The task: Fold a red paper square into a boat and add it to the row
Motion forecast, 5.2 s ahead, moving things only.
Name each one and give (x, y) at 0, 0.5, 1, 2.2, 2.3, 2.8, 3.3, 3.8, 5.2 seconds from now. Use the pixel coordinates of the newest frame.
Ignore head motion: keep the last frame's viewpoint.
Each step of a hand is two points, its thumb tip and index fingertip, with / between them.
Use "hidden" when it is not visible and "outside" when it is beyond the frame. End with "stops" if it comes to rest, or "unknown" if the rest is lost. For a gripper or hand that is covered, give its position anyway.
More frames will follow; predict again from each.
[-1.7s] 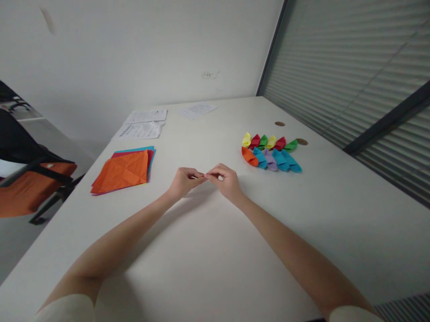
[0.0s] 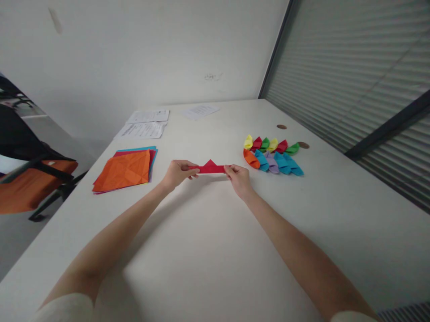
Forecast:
red origami paper: (211, 168) (204, 170) (199, 176) (197, 186) (197, 185) (195, 190) (193, 191) (196, 190) (214, 177)
left hand: (202, 171)/(200, 170) (205, 171)/(203, 172) (198, 163)/(197, 158) (206, 170)/(209, 171) (207, 171)/(208, 171) (210, 181)/(210, 177) (210, 179)/(210, 180) (211, 178)/(211, 175) (207, 188)/(212, 183)
right hand: (223, 165)/(227, 176) (216, 170)/(216, 177) (204, 180)/(204, 180) (209, 172)/(210, 170) (210, 172)/(210, 170) (211, 177)/(212, 178) (210, 179)/(209, 179) (212, 174)/(212, 179) (221, 174)/(220, 172)

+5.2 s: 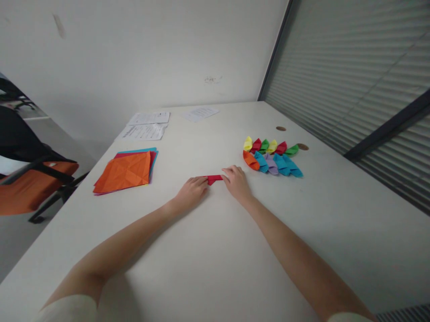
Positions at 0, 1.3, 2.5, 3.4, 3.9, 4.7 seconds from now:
left hand: (206, 189)/(212, 185) (206, 192)/(206, 182) (203, 191)/(203, 179) (205, 192)/(208, 181) (208, 191)/(210, 184) (203, 186)/(201, 187)
right hand: (221, 175)/(220, 173) (218, 191)/(216, 178) (221, 192)/(220, 178) (223, 188)/(220, 178) (225, 185)/(222, 187) (227, 183)/(230, 186)

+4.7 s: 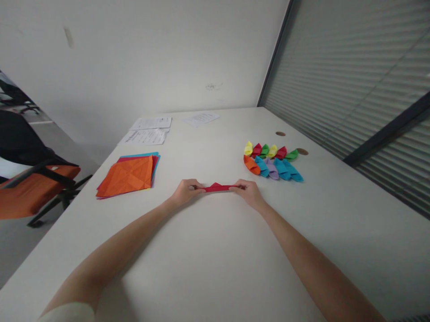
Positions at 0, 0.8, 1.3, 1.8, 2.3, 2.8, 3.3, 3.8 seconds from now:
red origami paper: (216, 188) (218, 187) (216, 190) (216, 192) (216, 193) (216, 195) stops
left hand: (205, 190)/(203, 192) (205, 190)/(207, 189) (206, 192)/(207, 193) (208, 191)/(209, 193) (208, 192)/(210, 194) (210, 194)/(211, 196) stops
right hand: (229, 187)/(232, 191) (230, 187)/(230, 188) (227, 191)/(225, 192) (226, 192)/(220, 194) (228, 192)/(222, 195) (224, 194)/(219, 195) stops

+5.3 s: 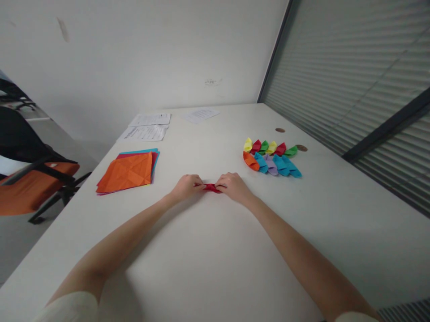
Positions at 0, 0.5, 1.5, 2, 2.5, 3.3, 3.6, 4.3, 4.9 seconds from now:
left hand: (206, 186)/(204, 190) (203, 187)/(203, 191) (202, 187)/(203, 187) (201, 189)/(203, 190) (202, 189)/(203, 190) (203, 187)/(205, 186) (210, 181)/(205, 173) (211, 184)/(201, 166) (209, 183)/(211, 176)
right hand: (216, 187)/(214, 189) (214, 186)/(214, 189) (214, 189)/(213, 188) (214, 189)/(214, 189) (215, 190)/(215, 189) (216, 188)/(215, 187) (217, 182)/(214, 181) (214, 183)/(212, 173) (217, 181)/(211, 182)

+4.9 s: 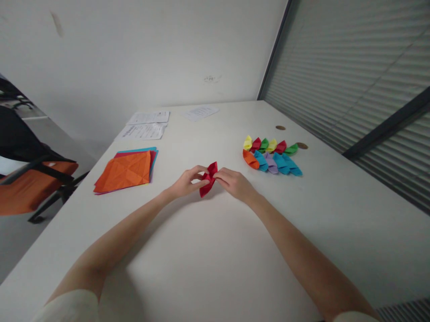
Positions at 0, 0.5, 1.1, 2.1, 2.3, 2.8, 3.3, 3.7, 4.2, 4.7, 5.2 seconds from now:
red origami paper: (209, 180) (208, 187) (206, 185) (209, 181) (214, 183) (211, 187) (211, 190) (209, 185) (208, 175) (208, 178) (207, 181)
left hand: (208, 182)/(209, 174) (208, 182)/(209, 182) (210, 185)/(206, 180) (209, 189)/(209, 179) (211, 192)/(206, 185) (203, 187)/(205, 190) (203, 190)/(204, 190) (209, 184)/(210, 180) (210, 176)/(211, 171) (212, 177)/(213, 174) (208, 176)/(210, 174)
right hand: (216, 179)/(210, 180) (214, 183)/(209, 186) (215, 182)/(210, 185) (215, 188)/(209, 178) (220, 183)/(215, 176) (218, 185)/(216, 187) (217, 189)/(215, 188) (215, 182)/(213, 182) (214, 176)/(212, 176) (213, 176)/(210, 177) (212, 181)/(209, 180)

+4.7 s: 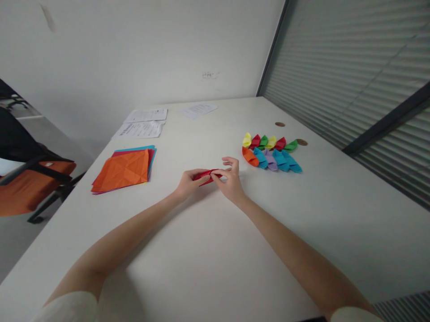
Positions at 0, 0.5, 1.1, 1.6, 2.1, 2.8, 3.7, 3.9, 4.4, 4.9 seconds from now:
red origami paper: (208, 176) (206, 179) (209, 182) (211, 187) (213, 186) (212, 185) (214, 176) (209, 182) stops
left hand: (211, 176)/(212, 172) (208, 174)/(210, 172) (209, 177)/(209, 170) (211, 185)/(209, 182) (212, 184)/(210, 177) (211, 181)/(207, 177) (213, 185)/(210, 168) (204, 183)/(206, 175) (197, 183)/(203, 183) (200, 186)/(202, 186)
right hand: (212, 174)/(210, 175) (211, 179)/(209, 178) (212, 179)/(210, 180) (215, 182)/(213, 185) (211, 180)/(210, 182) (211, 175)/(211, 178) (217, 170)/(216, 172) (216, 177)/(213, 180) (214, 185)/(213, 186) (215, 186)/(213, 185)

